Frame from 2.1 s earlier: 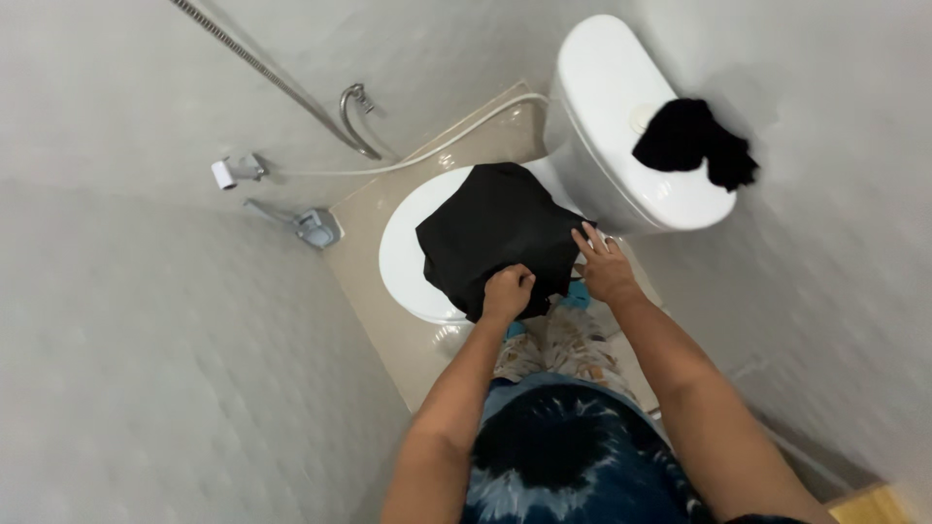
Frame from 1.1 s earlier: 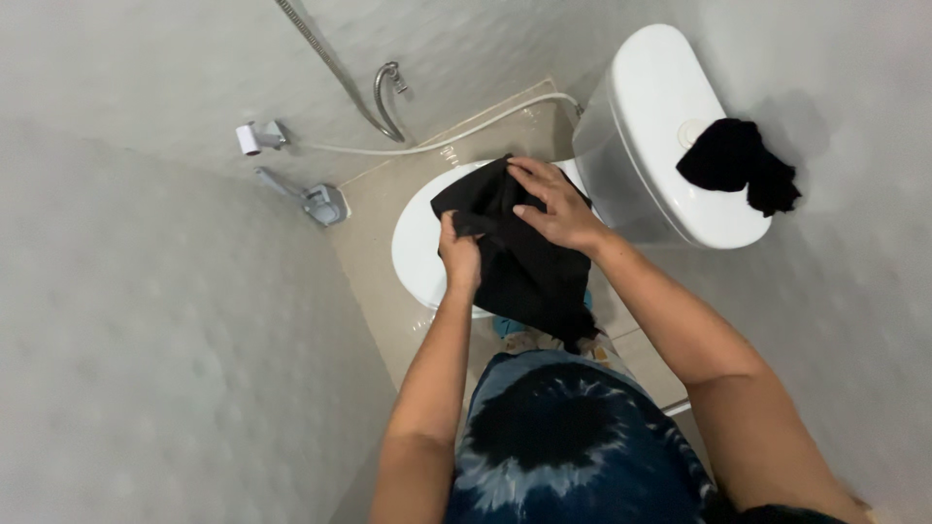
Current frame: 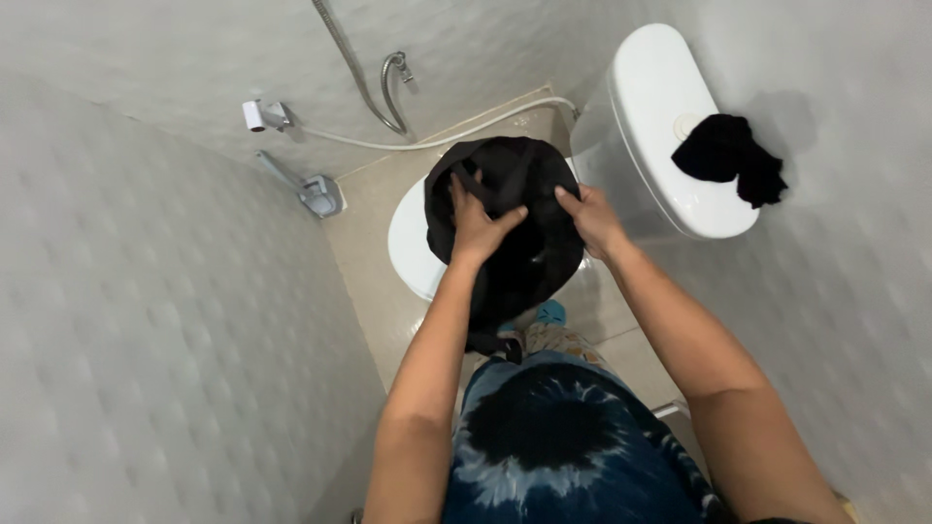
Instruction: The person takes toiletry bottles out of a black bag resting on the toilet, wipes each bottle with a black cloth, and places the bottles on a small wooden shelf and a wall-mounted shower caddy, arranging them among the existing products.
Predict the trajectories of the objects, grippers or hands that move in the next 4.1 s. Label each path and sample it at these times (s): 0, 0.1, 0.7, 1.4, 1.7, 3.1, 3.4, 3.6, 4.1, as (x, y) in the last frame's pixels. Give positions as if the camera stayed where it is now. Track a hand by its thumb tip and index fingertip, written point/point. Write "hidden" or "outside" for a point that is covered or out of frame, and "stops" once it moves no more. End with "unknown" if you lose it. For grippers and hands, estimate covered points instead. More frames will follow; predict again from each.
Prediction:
black fabric bag: (504, 229) (503, 227) (500, 243) (491, 228) (501, 225) (482, 245) (485, 253) (485, 249) (478, 246)
left hand: (517, 216)/(478, 170) (515, 241)/(485, 198) (422, 247)/(421, 212) (393, 208)/(402, 219) (410, 215)/(414, 215) (430, 252)/(436, 230) (438, 285)/(447, 258) (449, 272)/(465, 247) (442, 278)/(449, 259)
right hand: (556, 189)/(546, 194) (566, 180)/(550, 192) (557, 172)/(558, 183) (565, 145)/(568, 132) (523, 196)/(507, 189) (513, 210)/(499, 192) (516, 283)/(490, 242) (515, 240)/(494, 220) (518, 264)/(493, 239)

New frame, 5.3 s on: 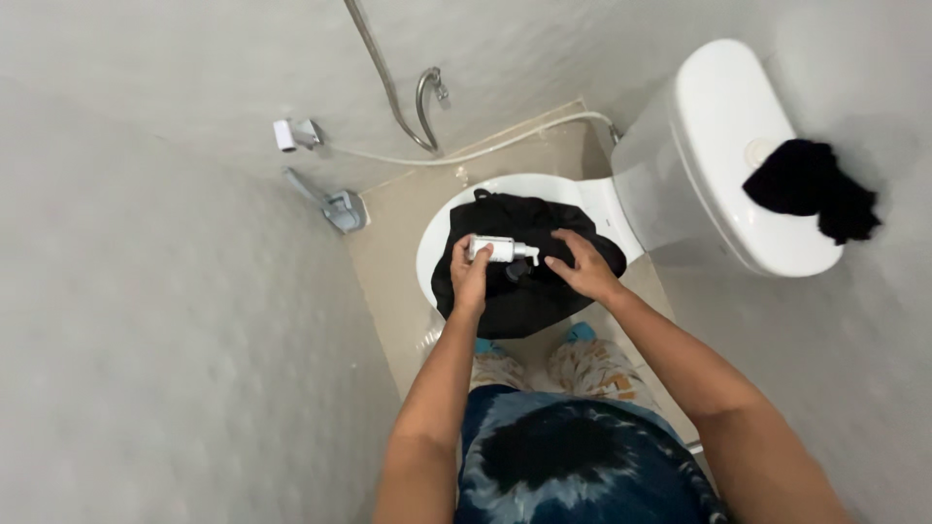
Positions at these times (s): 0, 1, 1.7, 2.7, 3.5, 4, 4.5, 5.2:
black fabric bag: (521, 271) (539, 279) stops
black cloth: (811, 188) (796, 178) (742, 145) (649, 130) (687, 140) (667, 146) (688, 118) (667, 152)
white Dove spray bottle: (499, 250) (696, 188) (695, 118) (639, 80) (685, 101) (658, 90) (674, 89) (658, 92)
left hand: (490, 242)/(480, 229) (655, 184)/(673, 183) (652, 127)/(659, 91) (600, 106)/(588, 48) (628, 96)/(626, 43) (637, 103)/(609, 38) (636, 105)/(621, 45) (637, 103)/(607, 31)
right hand: (545, 258)/(550, 230) (740, 180)/(805, 137) (747, 146)/(751, 123) (633, 129)/(662, 95) (687, 80)/(693, 40) (659, 103)/(668, 50) (666, 107)/(688, 50) (649, 142)/(684, 76)

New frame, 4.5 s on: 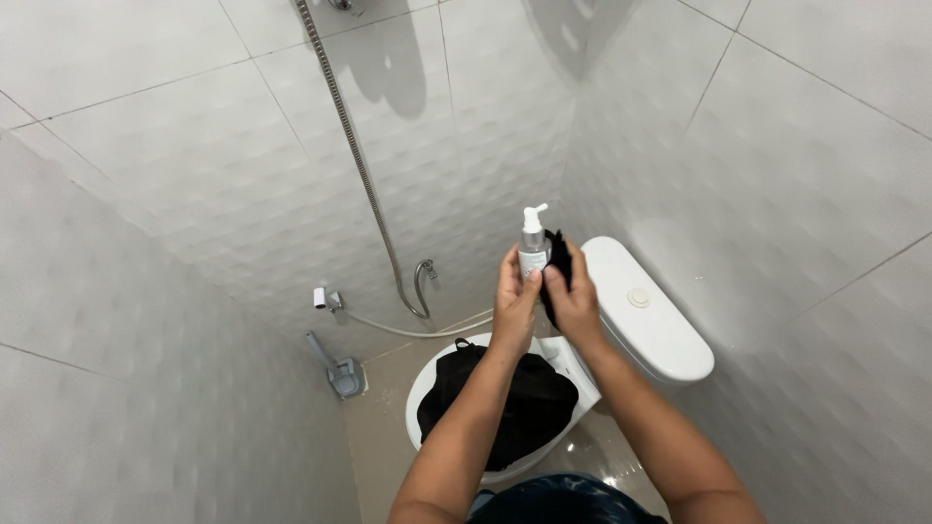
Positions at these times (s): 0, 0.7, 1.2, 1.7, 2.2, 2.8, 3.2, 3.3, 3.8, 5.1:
black cloth: (556, 271) (543, 284) (567, 279) (571, 280) (587, 271) (623, 268) (656, 267) (664, 263) (659, 296) (659, 296)
white Dove spray bottle: (533, 252) (525, 253) (548, 253) (549, 242) (564, 233) (599, 220) (635, 225) (644, 224) (639, 180) outside
left hand: (535, 270)/(525, 242) (535, 268)/(517, 236) (544, 274)/(527, 234) (553, 274)/(526, 225) (568, 267)/(541, 215) (602, 255)/(577, 206) (636, 258)/(613, 203) (644, 256)/(621, 199) (636, 213)/(622, 152) outside
right hand: (551, 270)/(558, 243) (543, 286)/(553, 253) (569, 259)/(568, 233) (573, 259)/(573, 230) (586, 261)/(587, 226) (606, 263)/(631, 246) (656, 254)/(672, 235) (664, 253)/(677, 230) (674, 158)/(669, 141) unknown

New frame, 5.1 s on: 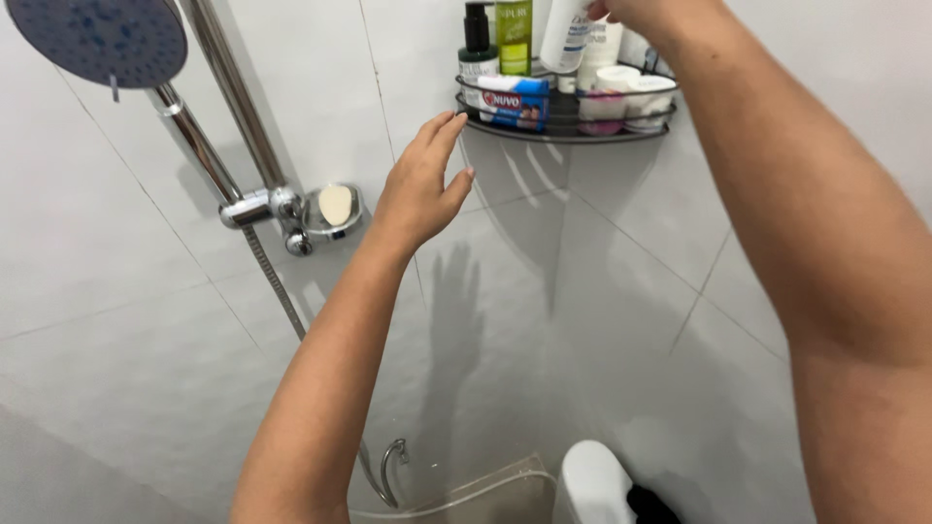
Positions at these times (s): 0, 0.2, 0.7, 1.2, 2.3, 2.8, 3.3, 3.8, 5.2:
white Dove spray bottle: (572, 104) (564, 40) (538, 64) (532, 66) hidden hidden hidden hidden hidden
left hand: (469, 174)/(461, 114) (453, 153)/(446, 96) (454, 149)/(449, 95) (463, 150)/(459, 97) (435, 347)/(435, 314) outside outside outside outside

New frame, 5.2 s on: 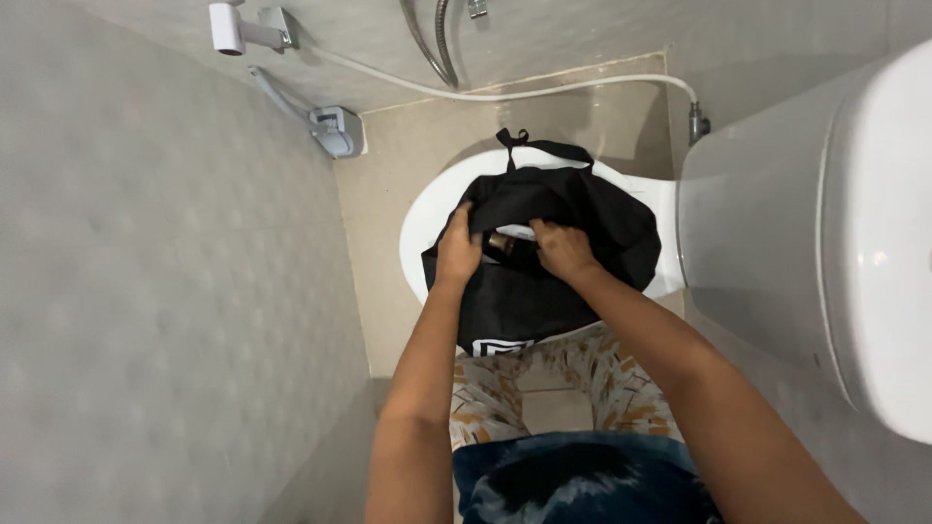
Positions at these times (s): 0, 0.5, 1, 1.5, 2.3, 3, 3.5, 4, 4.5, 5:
small white bottle with navy label: (515, 233) (534, 235) (581, 215) (751, 164) outside outside outside outside outside outside
left hand: (481, 226)/(473, 189) (523, 254)/(523, 220) (571, 215)/(594, 214) (748, 195)/(748, 156) outside outside outside outside outside outside
right hand: (533, 239)/(526, 220) (550, 250)/(537, 201) (632, 295)/(633, 247) outside outside outside outside outside unknown

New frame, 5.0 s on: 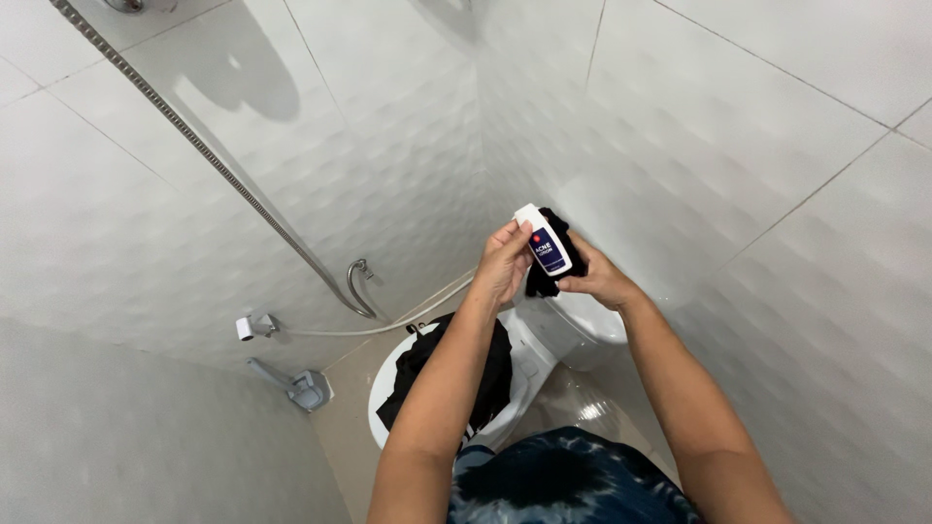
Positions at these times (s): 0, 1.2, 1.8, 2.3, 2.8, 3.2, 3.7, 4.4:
black cloth: (558, 255) (531, 261) (532, 238) (529, 242) (538, 236) (526, 257) (520, 254) (531, 254)
small white bottle with navy label: (543, 240) (515, 220) (510, 219) (508, 208) (514, 217) (496, 212) (493, 210) (505, 214)
left hand: (526, 223)/(540, 219) (516, 217)/(517, 204) (512, 213)/(516, 208) (496, 202)/(505, 181) (519, 216)/(510, 201) (497, 208)/(488, 199) (479, 207)/(492, 188) (516, 219)/(509, 201)
right hand: (556, 285)/(548, 231) (533, 226)/(522, 220) (528, 216)/(525, 218) (524, 228)/(520, 216) (531, 229)/(532, 207) (515, 234)/(525, 219) (509, 236)/(519, 211) (518, 243)/(523, 223)

